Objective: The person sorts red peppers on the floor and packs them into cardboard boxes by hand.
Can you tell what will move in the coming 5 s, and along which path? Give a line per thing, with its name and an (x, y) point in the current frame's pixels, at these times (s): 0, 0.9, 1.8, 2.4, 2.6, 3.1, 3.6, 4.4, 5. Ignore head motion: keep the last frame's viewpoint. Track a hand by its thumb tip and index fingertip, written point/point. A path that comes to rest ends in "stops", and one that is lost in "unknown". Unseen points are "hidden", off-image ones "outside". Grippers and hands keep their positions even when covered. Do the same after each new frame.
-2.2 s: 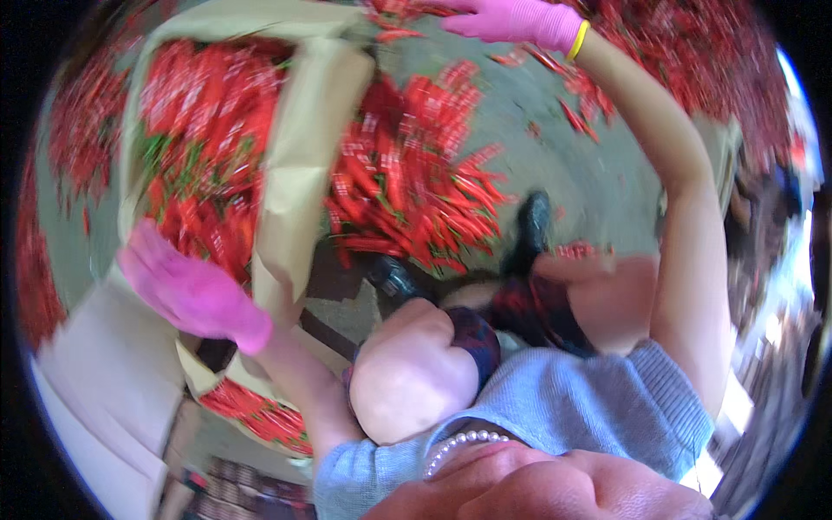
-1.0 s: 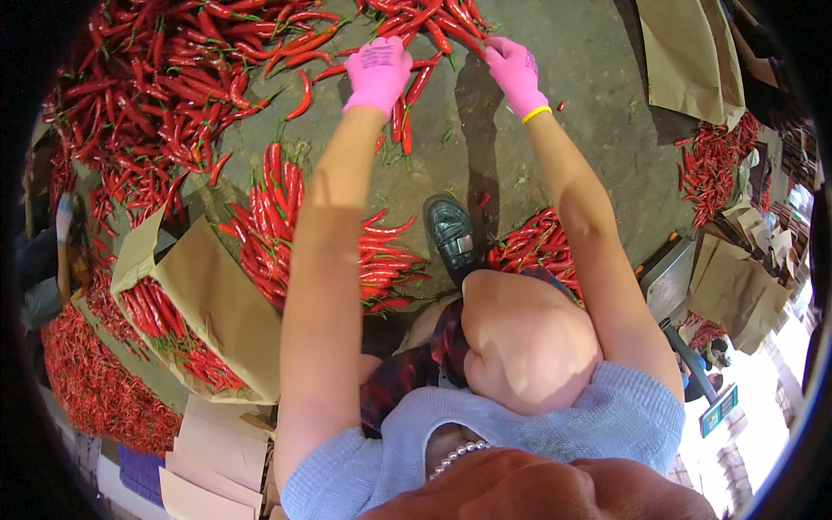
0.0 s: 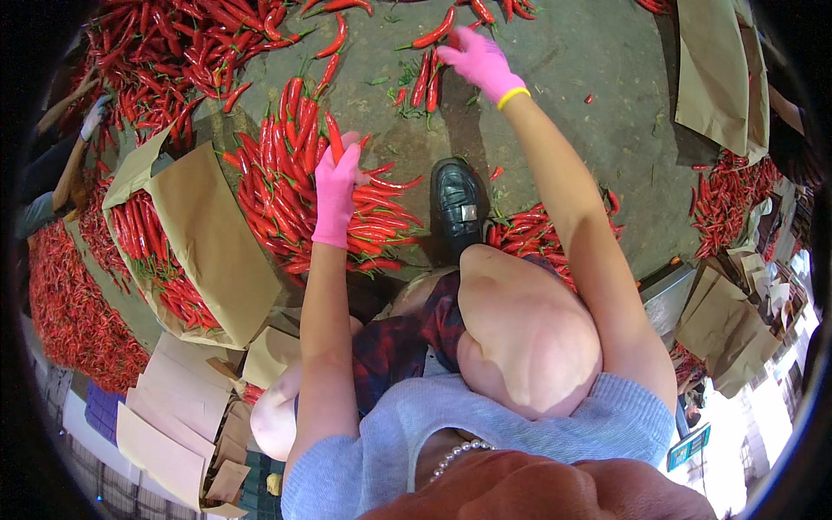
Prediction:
bunch of red peppers: hidden hidden (359, 141) (438, 98) (422, 105) (406, 122) (468, 78) (348, 124) (344, 74)
long red pepper: (334, 136) (243, 196) (292, 173) (359, 152) (354, 145) hidden hidden hidden hidden
left hand: (352, 147)/(352, 137) (258, 188)/(256, 180) (310, 172)/(308, 166) (359, 163)/(350, 146) (372, 168)/(366, 152) (311, 141)/(307, 136) (406, 137)/(406, 115) (287, 162)/(285, 160) (302, 149)/(302, 142)
right hand: (444, 53)/(453, 32) (348, 93)/(322, 93) (383, 134)/(371, 122) (428, 115)/(430, 93) (412, 122)/(412, 104) (393, 121)/(392, 120) (450, 83)/(450, 70) (357, 115)/(349, 111) (347, 87)/(335, 62)

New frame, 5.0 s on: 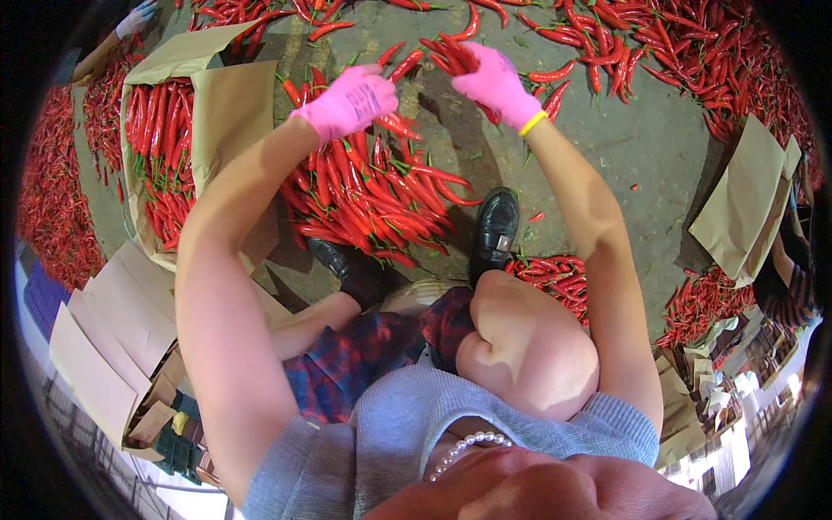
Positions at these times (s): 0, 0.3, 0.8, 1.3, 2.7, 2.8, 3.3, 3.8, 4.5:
bunch of red peppers: (458, 65) (381, 74) (400, 81) (446, 169) (431, 178) (399, 163) (407, 165) (413, 181) (493, 144)
left hand: (379, 114)/(383, 107) (379, 109)/(372, 99) (394, 75)/(393, 63) (450, 169)/(441, 157) (434, 178)/(429, 162) (398, 165)/(396, 150) (400, 160)/(388, 140) (418, 177)/(420, 169) (500, 148)/(494, 103)
right hand: (456, 79)/(453, 49) (404, 76)/(396, 60) (403, 86)/(393, 76) (455, 180)/(444, 153) (440, 193)/(429, 167) (406, 176)/(402, 150) (412, 179)/(399, 160) (413, 198)/(401, 164) (494, 151)/(484, 132)

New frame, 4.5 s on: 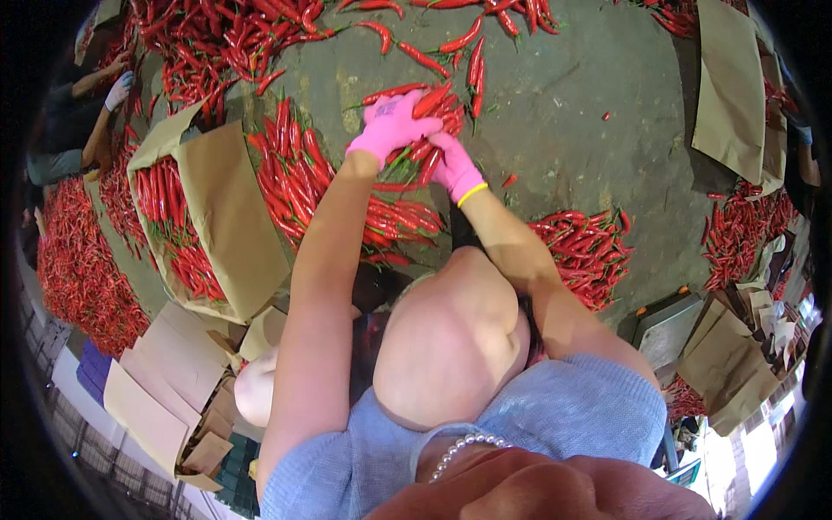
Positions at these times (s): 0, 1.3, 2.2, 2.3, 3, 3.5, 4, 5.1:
bunch of red peppers: (429, 127) (444, 132) (495, 101) (495, 103) (481, 125) (482, 137) (523, 169) (541, 178)
left hand: (435, 128)/(417, 91) (433, 124)/(448, 114) (482, 85)/(487, 82) (481, 87)/(486, 83) (474, 117)/(475, 102) (464, 123)/(483, 109) (493, 147)/(525, 150) (512, 158)/(548, 159)
right hand: (430, 134)/(419, 121) (457, 133)/(450, 98) (494, 86)/(482, 64) (494, 88)/(483, 66) (471, 125)/(465, 101) (463, 132)/(459, 105) (499, 146)/(502, 163) (522, 159)/(526, 176)

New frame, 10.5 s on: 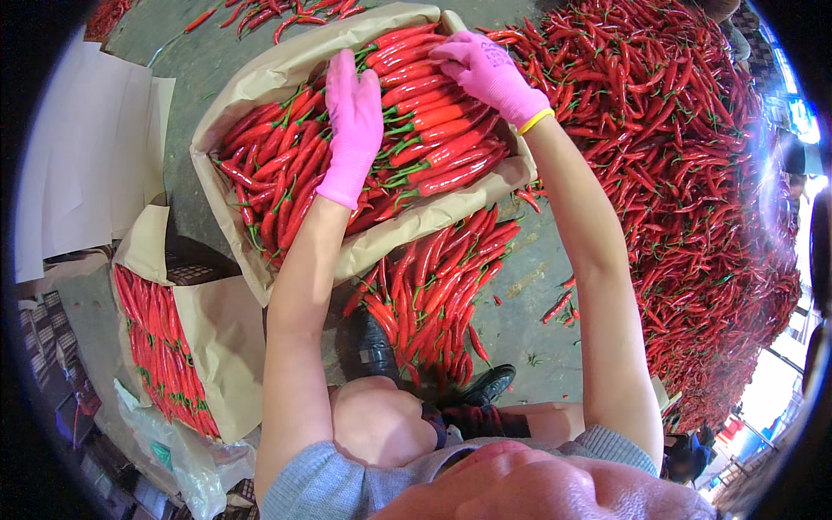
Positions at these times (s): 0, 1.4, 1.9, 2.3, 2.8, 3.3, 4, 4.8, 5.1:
red pepper with green stem: hidden hidden hidden hidden hidden hidden hidden (535, 127) (490, 166)
right hand: (442, 67)/(435, 53) (494, 101)/(492, 67) (475, 180)/(473, 164) (463, 190)/(463, 168) (461, 188)/(464, 167) (476, 143)/(473, 128) (467, 116)/(460, 99) (513, 136)/(513, 112) (478, 172)/(475, 150)

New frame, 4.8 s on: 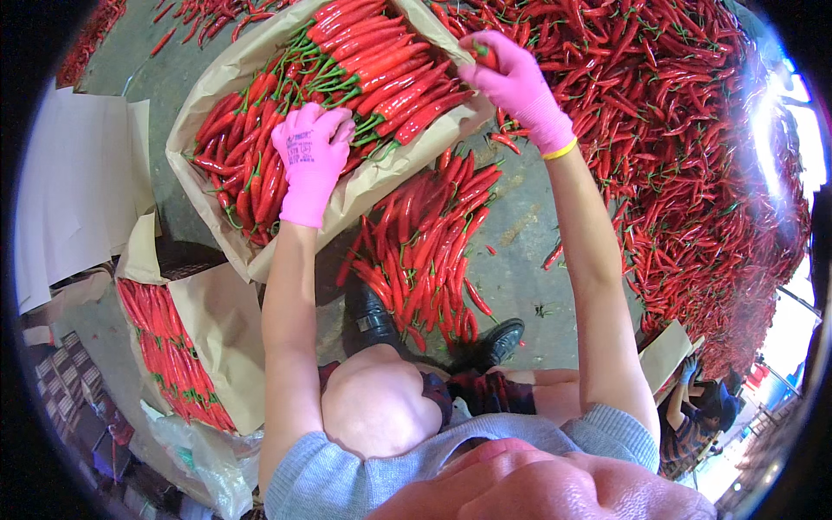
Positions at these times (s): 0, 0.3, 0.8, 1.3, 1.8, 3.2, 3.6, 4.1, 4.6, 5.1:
red pepper with green stem: (486, 57) (449, 104) (464, 84) (431, 117) (434, 83) hidden (440, 89) (435, 50) (396, 54) (501, 52)
left hand: (349, 130)/(348, 113) (345, 130)/(345, 113) (366, 118)/(356, 110) (341, 129)/(334, 111) (406, 128)/(401, 116) (357, 82)/(351, 74) (318, 99)/(294, 69) (346, 101)/(339, 80) (319, 93)/(298, 64) (285, 81)/(271, 66)
right hand: (464, 69)/(462, 48) (437, 111)/(431, 91) (442, 97)/(433, 74) (416, 129)/(418, 92) (429, 90)/(421, 67) (428, 89)/(417, 79) (439, 89)/(429, 73) (436, 59)/(437, 46) (392, 62)/(380, 44) (474, 53)/(463, 36)

